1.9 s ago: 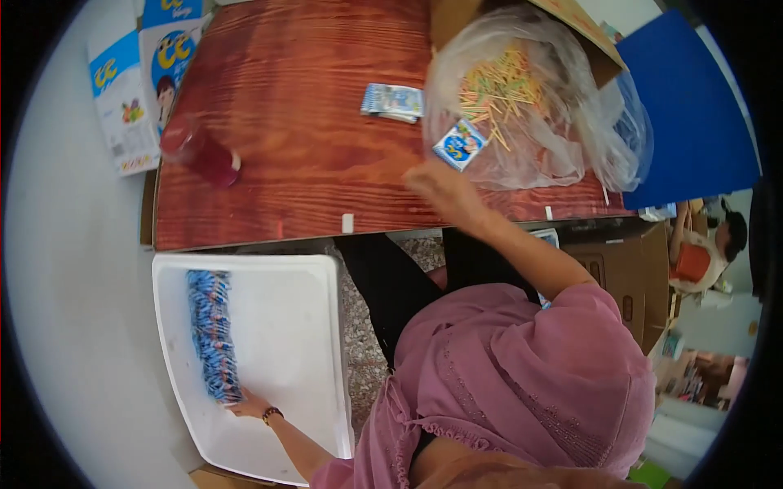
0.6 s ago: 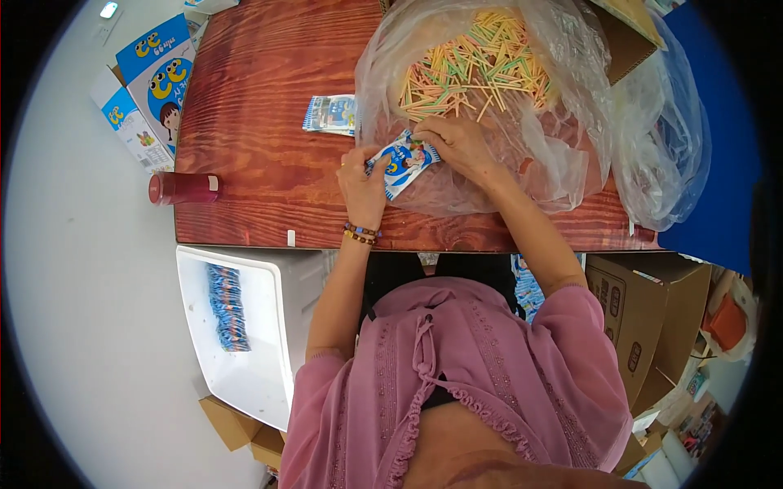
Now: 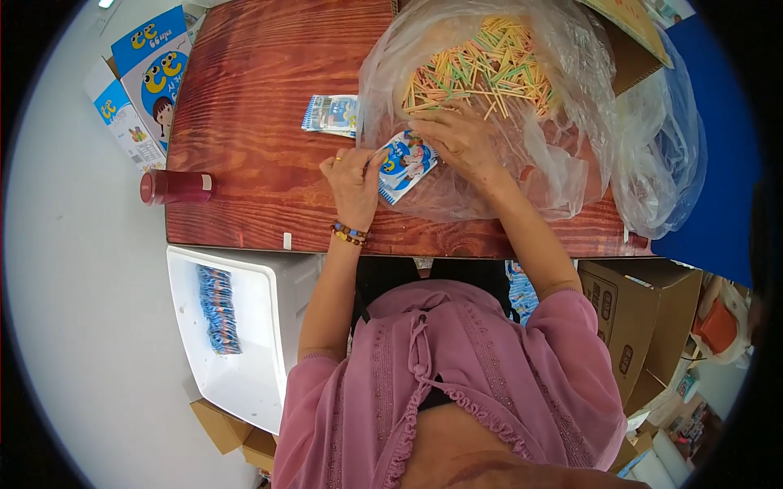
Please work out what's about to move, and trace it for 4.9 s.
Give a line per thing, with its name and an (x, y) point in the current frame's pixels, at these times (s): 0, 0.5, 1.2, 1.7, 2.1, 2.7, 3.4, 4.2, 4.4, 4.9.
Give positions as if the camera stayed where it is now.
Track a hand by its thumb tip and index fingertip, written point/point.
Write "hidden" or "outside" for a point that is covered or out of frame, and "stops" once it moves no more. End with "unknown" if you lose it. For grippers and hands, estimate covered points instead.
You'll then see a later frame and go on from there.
blue and white candy packet: (403, 163) (397, 162) (387, 178) (402, 184) (389, 186) (389, 191) (395, 189) (395, 190) (396, 181) (423, 169)
stack of blue and white candy packets: (403, 175) (399, 181) (397, 159) (402, 151) (411, 155) (412, 154) (410, 156) (409, 155) (411, 153) (399, 152)
bunch of colored candy sticks: hidden hidden hidden hidden hidden hidden (485, 107) (486, 121) (489, 123) (490, 137)
left hand: (381, 158)/(380, 156) (378, 154)/(380, 154) (356, 169)/(370, 168) (370, 174)/(382, 173) (360, 182)/(373, 180) (360, 186)/(372, 182) (365, 185)/(378, 181) (365, 185)/(377, 180) (367, 178)/(380, 175) (395, 163)/(409, 156)
right hand: (427, 135)/(415, 126) (419, 140)/(413, 138) (428, 163)/(422, 152) (419, 206)/(406, 191) (441, 125)/(434, 99) (437, 105)/(435, 95) (477, 104)/(473, 99) (478, 120)/(480, 114) (482, 122)/(483, 115) (501, 125)/(479, 107)

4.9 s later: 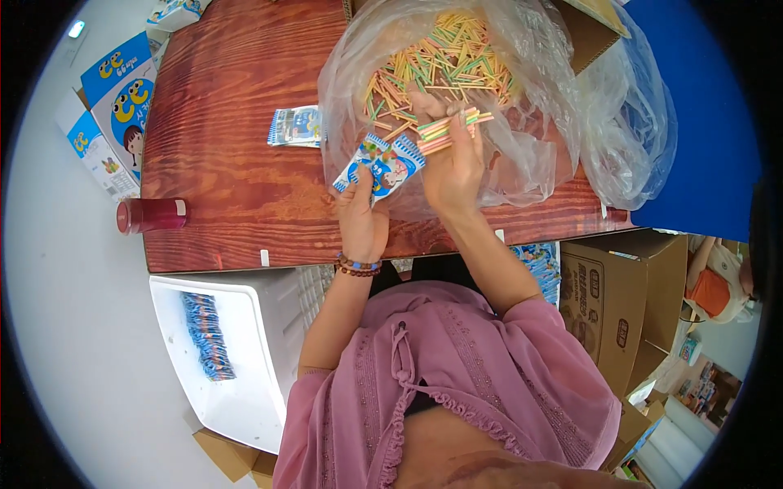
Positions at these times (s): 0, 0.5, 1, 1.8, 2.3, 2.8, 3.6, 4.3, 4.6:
blue and white candy packet: (388, 171) (381, 174) (341, 162) (298, 141) stops
stack of blue and white candy packets: (365, 159) (362, 159) (347, 177) (376, 179) (376, 179) (376, 179) (373, 161) (372, 170) (379, 167)
bunch of colored candy sticks: (450, 130) (424, 142) hidden hidden hidden hidden hidden hidden hidden
left hand: (360, 168)/(374, 160) (353, 171)/(368, 161) (312, 178)/(331, 152) (275, 167)/(268, 159) (359, 179)/(339, 172) (352, 178)/(344, 172) (359, 176)/(361, 170) (340, 176)/(351, 173) (332, 187)/(345, 183)
right hand: (459, 116)/(435, 102) (416, 138)/(396, 124) (349, 178)/(343, 139) (306, 129)/(314, 128) (394, 162)/(393, 144) (391, 147)/(389, 138) (388, 165)/(384, 161) (408, 154)/(399, 160) (426, 87)/(414, 73)

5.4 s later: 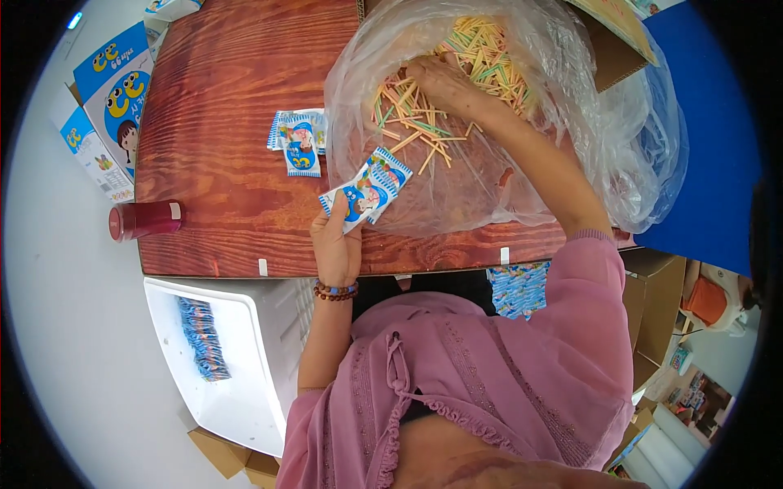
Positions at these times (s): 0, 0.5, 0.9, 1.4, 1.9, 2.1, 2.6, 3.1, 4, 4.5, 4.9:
blue and white candy packet: (361, 197) (362, 201) (359, 202) (363, 203) (368, 202) (369, 203) (372, 201) (377, 194) (398, 164) (396, 165) (382, 166)
stack of blue and white candy packets: (385, 174) (385, 171) (387, 171) (384, 172) (386, 173) (387, 172) (386, 172) (391, 173) (378, 180) (372, 188) (367, 197)
bunch of colored candy sticks: hidden hidden hidden (434, 66) (467, 103) (468, 107) (459, 113) (490, 102) (465, 139) (449, 140) (419, 147)
left hand: (338, 196)/(351, 190) (340, 197)/(350, 190) (338, 199)/(348, 191) (342, 200)/(351, 193) (345, 201)/(353, 193) (346, 201)/(354, 193) (349, 200)/(357, 192) (357, 193)/(365, 186) (374, 162)/(390, 158) (369, 163)/(383, 158) (361, 166)/(377, 158)
right hand: (426, 80)/(412, 73) (399, 102)/(412, 81) (407, 91)/(407, 76) (429, 74)/(424, 67) (456, 105)/(454, 94) (458, 109)/(461, 91) (449, 114)/(458, 94) (481, 98)/(469, 98) (467, 128)/(452, 125) (438, 135)/(424, 130) (416, 149)/(395, 119)

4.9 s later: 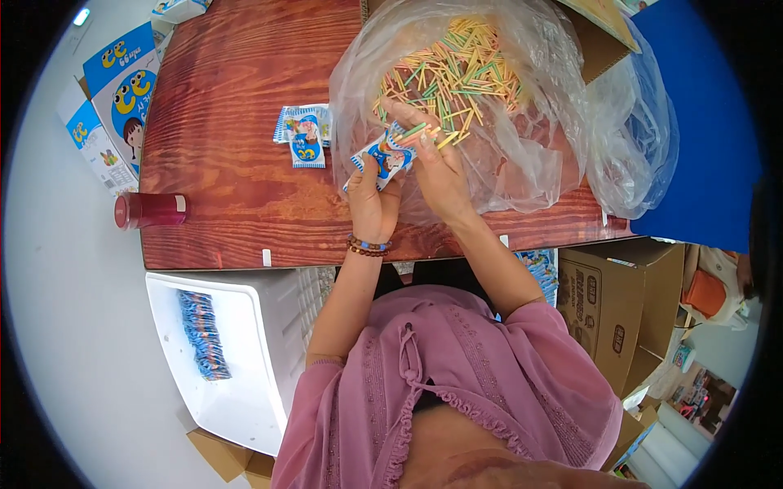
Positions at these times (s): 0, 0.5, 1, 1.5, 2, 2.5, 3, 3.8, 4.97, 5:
blue and white candy packet: (385, 156) (376, 161) (342, 156) (356, 155) (349, 168) (309, 176) (310, 149) stops
blue and white candy packet: hidden hidden (360, 192) (360, 192) (360, 192) (360, 192) (360, 192) (375, 176) (375, 184) (375, 184)
stack of blue and white candy packets: (373, 179) (366, 188) (358, 197) (358, 197) (358, 197) (358, 197) (358, 197) (358, 197) (385, 169) (386, 169)
bunch of colored candy sticks: (421, 133) (393, 143) (350, 127) hidden hidden hidden hidden hidden hidden hidden
left hand: (366, 156)/(381, 149) (355, 160)/(372, 149) (323, 167)/(339, 146) (316, 169)/(325, 148) (353, 173)/(344, 151) (312, 176)/(311, 169) (312, 162)/(291, 149) (361, 181)/(350, 177) (351, 173)/(358, 172) (348, 173)/(357, 172)
right hand: (419, 134)/(398, 108) (406, 130)/(380, 111) (406, 128)/(386, 123) (393, 153)/(391, 153) (382, 158)/(376, 159) (325, 156)/(333, 153) (344, 127)/(352, 123) (392, 150)/(391, 132) (403, 163)/(397, 158) (406, 166)/(400, 159)

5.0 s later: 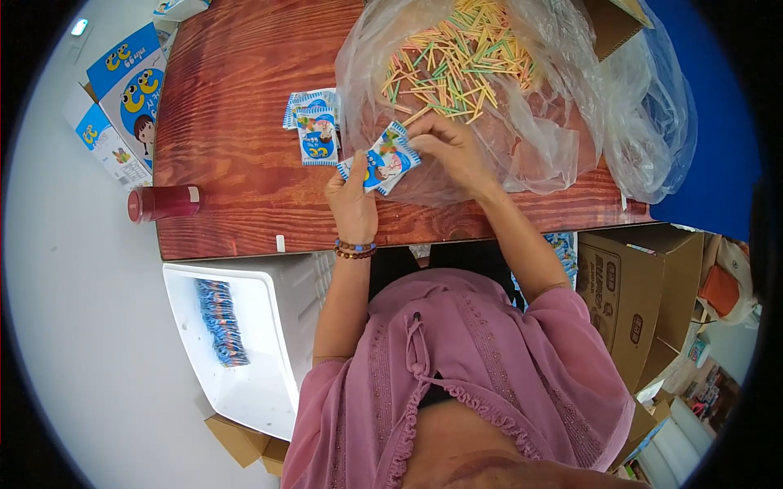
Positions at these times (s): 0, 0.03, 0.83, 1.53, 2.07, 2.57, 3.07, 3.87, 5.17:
blue and white candy packet: (379, 164) (380, 163) (390, 165) (391, 168) (386, 173) (385, 169) (388, 165) (410, 153) (352, 148)
stack of blue and white candy packets: (391, 149) (392, 149) (401, 144) (398, 143) (392, 152) (384, 149) (389, 147) (383, 150) (393, 170)
bunch of colored candy sticks: hidden hidden hidden hidden (440, 36) (462, 104) (478, 114) (467, 116) hidden
left hand: (361, 155)/(369, 154) (358, 155)/(367, 154) (364, 162)/(377, 159) (367, 165)/(378, 161) (355, 168)/(368, 165) (347, 167)/(355, 154) (348, 168)/(351, 152) (385, 149)/(397, 143) (335, 156)/(346, 132)
right hand: (414, 144)/(408, 138) (416, 147)/(411, 139) (433, 72)/(429, 68) (412, 32)/(406, 15) (442, 48)/(437, 40) (454, 112)/(452, 87) (462, 122)/(466, 93) (471, 109)/(461, 99) (378, 147)/(372, 136)

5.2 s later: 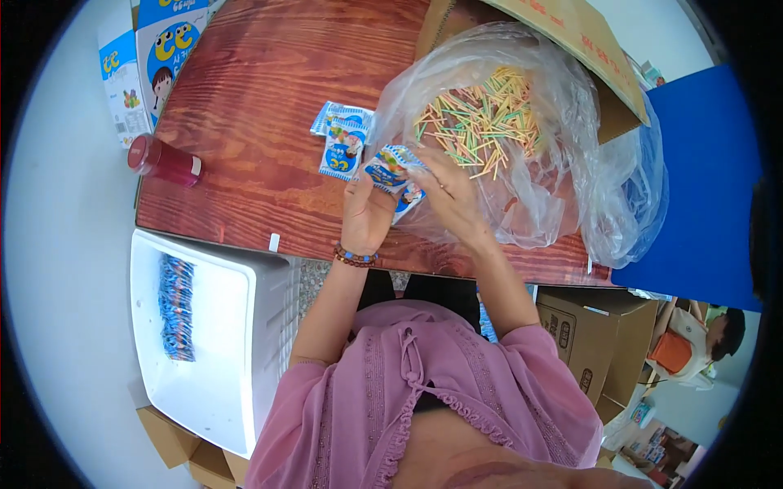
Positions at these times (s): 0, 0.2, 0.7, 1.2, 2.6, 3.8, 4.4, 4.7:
blue and white candy packet: (394, 169) (380, 171) (338, 173) (337, 155) stops
stack of blue and white candy packets: (407, 199) (407, 199) (407, 199) (396, 192) (394, 193) (392, 194) (404, 194) (397, 193)
left hand: (363, 172)/(377, 153) (352, 180)/(359, 162) (327, 179)/(324, 167) (351, 189)/(329, 167) (377, 196)/(364, 186) (372, 190)/(379, 186) (384, 191)/(395, 191) (377, 193)/(387, 196)
right hand: (408, 174)/(403, 164) (398, 170)/(391, 167) (353, 165)/(353, 170) (414, 171)/(412, 158) (411, 187)/(417, 169) (425, 188)/(423, 186) (438, 212)/(427, 206) (475, 149)/(486, 145)

